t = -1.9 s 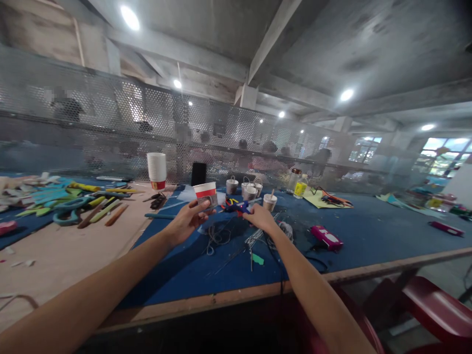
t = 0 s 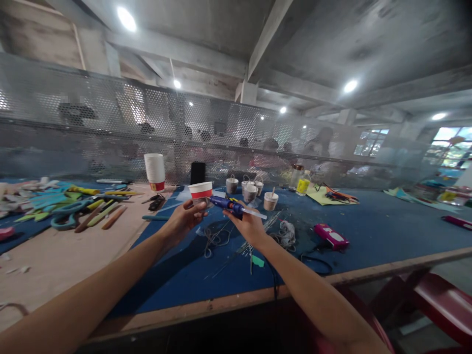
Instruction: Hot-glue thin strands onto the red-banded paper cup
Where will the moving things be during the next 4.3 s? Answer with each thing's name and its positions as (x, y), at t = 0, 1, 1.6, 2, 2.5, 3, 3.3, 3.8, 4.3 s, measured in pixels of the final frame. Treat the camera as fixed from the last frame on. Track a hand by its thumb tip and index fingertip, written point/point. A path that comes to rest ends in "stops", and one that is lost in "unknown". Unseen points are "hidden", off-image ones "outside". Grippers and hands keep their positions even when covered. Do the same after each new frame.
blue hot glue gun: (232, 206) (233, 206) (233, 206) (234, 205) (235, 204) (234, 205) (236, 203) (245, 199) (238, 210)
right hand: (224, 212)/(228, 208) (226, 211)/(231, 209) (227, 211)/(233, 208) (228, 210)/(234, 209) (229, 208)/(234, 205) (228, 210)/(234, 209) (229, 208)/(234, 204) (238, 201)/(242, 206) (234, 215)/(242, 224)

